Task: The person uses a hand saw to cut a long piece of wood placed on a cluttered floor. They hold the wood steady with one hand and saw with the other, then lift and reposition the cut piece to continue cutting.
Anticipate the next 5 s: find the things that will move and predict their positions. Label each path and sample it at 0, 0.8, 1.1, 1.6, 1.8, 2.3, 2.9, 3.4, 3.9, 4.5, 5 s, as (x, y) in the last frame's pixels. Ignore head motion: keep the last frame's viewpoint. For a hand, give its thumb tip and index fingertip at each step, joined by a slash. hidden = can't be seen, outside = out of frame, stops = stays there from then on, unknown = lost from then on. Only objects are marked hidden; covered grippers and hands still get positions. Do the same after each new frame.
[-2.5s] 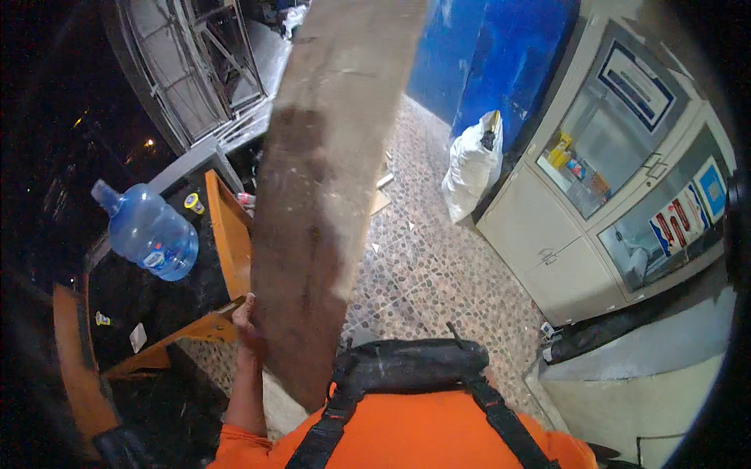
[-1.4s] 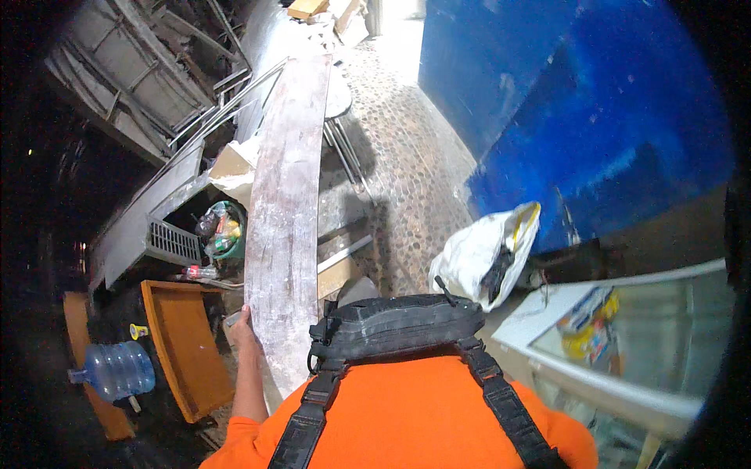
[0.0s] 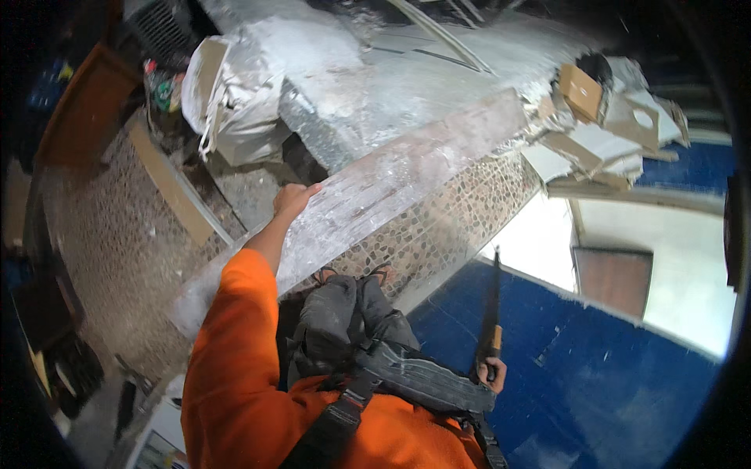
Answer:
hand saw with yellow and black handle: (492, 319) (377, 215) (358, 208) (361, 195) (336, 193) (335, 215) (342, 203) (330, 198) (321, 180) (319, 188) (336, 210)
dusty grey wooden plank: (364, 197) (344, 206) (332, 202) (336, 199) (324, 212) (321, 218) (324, 203) (319, 205) stops
left hand: (319, 188)/(307, 201) (317, 178)/(313, 182) (275, 213)/(262, 213) (288, 191)/(280, 202) (260, 214)/(255, 223) (262, 218)/(257, 224) (273, 204)/(262, 204) (273, 207)/(259, 202) (273, 201)/(267, 205) (277, 207)/(269, 212) (267, 206)/(262, 212)
right hand: (483, 366)/(487, 362) (427, 261)/(432, 237) (391, 257)/(394, 229) (404, 225)/(405, 202) (386, 240)/(388, 213) (363, 245)/(369, 225) (374, 234)/(381, 216) (362, 223)/(369, 202) (348, 199)/(357, 184) (349, 202)/(358, 193) (359, 227)/(367, 211)

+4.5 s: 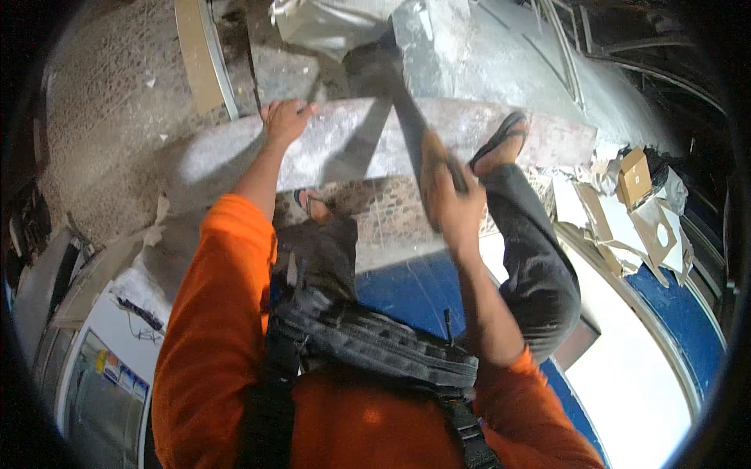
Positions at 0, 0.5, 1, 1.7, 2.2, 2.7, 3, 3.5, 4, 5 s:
hand saw with yellow and black handle: (418, 135) (429, 174) (439, 191) (428, 133) (419, 145) (431, 188) (425, 133) (424, 189) (426, 183) (433, 200)
dusty grey wooden plank: (373, 138) (377, 139) (384, 141) (389, 140) (381, 139) stops
left hand: (327, 112)/(312, 111) (318, 105)/(304, 108) (321, 103)/(309, 105) (320, 99)/(306, 98) (320, 106)/(307, 107) (311, 108)/(298, 108) (322, 105)/(309, 106) (319, 107)/(305, 107) stops
right hand: (449, 176)/(454, 166) (451, 213)/(459, 195) (458, 248)/(465, 226) (445, 166)/(450, 157) (444, 187)/(450, 173) (449, 234)/(456, 210) (442, 158)/(444, 151) (435, 253)/(447, 231) (450, 227)/(458, 209) (451, 248)/(458, 225)

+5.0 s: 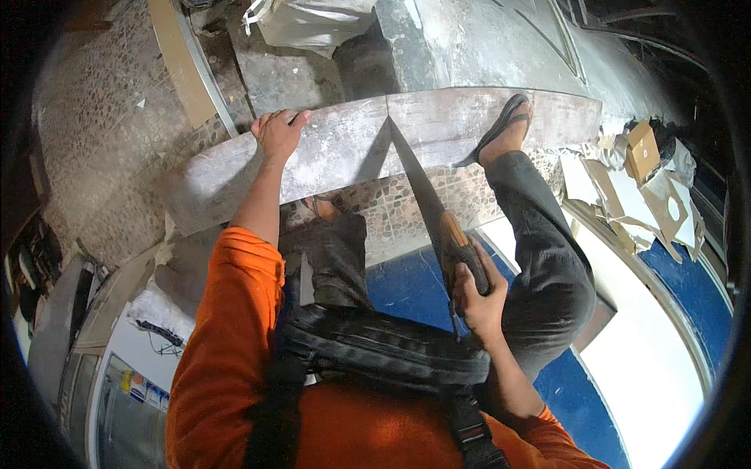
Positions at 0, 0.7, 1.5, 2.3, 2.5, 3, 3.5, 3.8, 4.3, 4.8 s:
hand saw with yellow and black handle: (431, 205) (414, 149) (429, 194) (426, 218) (425, 181) (418, 176) (417, 175) (438, 238) (442, 234) (433, 229)
dusty grey wooden plank: (378, 138) (386, 143) (388, 142) (380, 142) (391, 141) (384, 140) (386, 140) (383, 143) (386, 143) (308, 158)
left hand: (310, 122)/(293, 123) (314, 117)/(299, 119) (312, 117)/(297, 116) (304, 120)/(290, 120) (313, 120)/(298, 121) (313, 119)/(298, 119) (314, 118)/(299, 118) (308, 120)/(293, 120) (310, 121)/(293, 121) (299, 135)/(293, 135)
right hand: (453, 254)/(459, 228) (429, 166)/(433, 160) (450, 238)/(457, 217) (446, 257)/(454, 233) (440, 212)/(446, 197) (439, 204)/(442, 194) (430, 203)/(436, 192) (459, 283)/(464, 260) (459, 272)/(468, 250) (448, 259)/(456, 237)

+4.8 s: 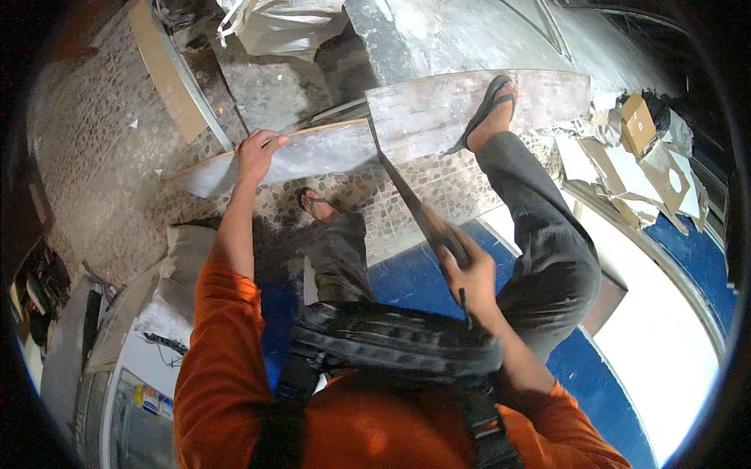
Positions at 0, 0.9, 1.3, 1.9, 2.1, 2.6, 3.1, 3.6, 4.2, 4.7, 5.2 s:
hand saw with yellow and black handle: (420, 213) (410, 241) (384, 277) (428, 234) (417, 216) (437, 191) (441, 193) (464, 178) (428, 198) (439, 201) (430, 207)
dusty grey wooden plank: (291, 156) (230, 151) (230, 151) (230, 151) (230, 151) (230, 151) (230, 151) (230, 151) (230, 151) (230, 151) (246, 128)
short grey wooden plank piece: (475, 108) (475, 108) (496, 127) (477, 122) (500, 123) hidden outside outside outside outside hidden
left hand: (283, 136)/(277, 136) (341, 150)/(333, 148) (402, 130)/(385, 127) (438, 154)/(439, 154) (435, 151)/(437, 154) (395, 83)/(387, 55) outside outside outside (383, 81)/(382, 85) (301, 166)/(277, 175)
right hand: (438, 242)/(444, 219) (411, 274)/(420, 252) (395, 298)/(405, 282) (433, 238)/(437, 230) (441, 228)/(440, 217) (460, 207)/(457, 195) (463, 211)/(459, 198) (480, 200)/(477, 193) (450, 217)/(450, 204) (454, 227)/(457, 210) (446, 253)/(448, 239)

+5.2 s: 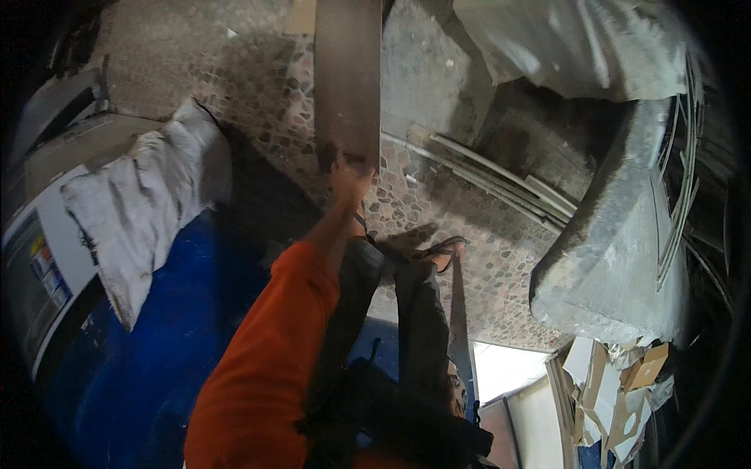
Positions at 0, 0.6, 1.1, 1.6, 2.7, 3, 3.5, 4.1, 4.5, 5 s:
hand saw with yellow and black handle: (459, 328) (454, 332) (491, 387) (518, 407) (567, 431) (570, 421) (571, 424) (565, 457) outside outside
dusty grey wooden plank: (349, 73) (299, 103) (477, 293) (544, 268) (539, 258) (542, 243) (569, 262) (553, 268) (553, 268) (562, 272)
left hand: (369, 168)/(335, 153) (276, 162)/(280, 161) (432, 360)/(438, 358) (500, 330)/(493, 316) (475, 340)/(469, 342) (470, 337)/(466, 338) (490, 257)/(482, 240) (409, 354)/(404, 338) (399, 331)/(385, 288) (526, 271)/(499, 239)
right hand: (437, 386)/(448, 372) (427, 385)/(441, 371) (475, 419)/(493, 409) (512, 429)/(522, 421) outside outside/(570, 468) outside/(567, 465) outside outside outside

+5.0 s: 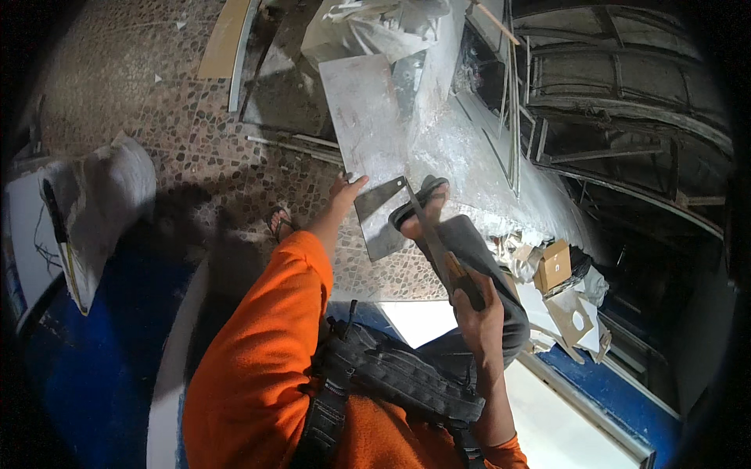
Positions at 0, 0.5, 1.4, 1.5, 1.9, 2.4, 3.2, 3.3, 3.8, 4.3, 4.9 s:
hand saw with yellow and black handle: (437, 249) (424, 216) (361, 144) (366, 143) (364, 144) (376, 149) (360, 135) (362, 132) (355, 126) (357, 136) (339, 84)
dusty grey wooden plank: (371, 150) (361, 156) (357, 150) (365, 144) (361, 138) (367, 142) (358, 140) (359, 142) (348, 146) (352, 134) (352, 138)
left hand: (366, 179)/(347, 175) (361, 214)/(357, 210) (318, 114)/(308, 114) (314, 97)/(303, 93) (310, 83)/(304, 85) (315, 78)/(308, 82) (307, 79)/(301, 78) (306, 80)/(299, 77) (316, 78)/(309, 78) (308, 85)/(302, 84) (313, 79)/(312, 85)
right hand: (461, 294)/(471, 273) (471, 291)/(482, 263) (390, 205)/(401, 182) (390, 206)/(401, 186) (386, 203)/(396, 177) (402, 205)/(410, 184) (386, 188)/(393, 164) (385, 183)/(393, 162) (385, 176)/(396, 160) (381, 179)/(389, 159) (359, 114)/(368, 101)

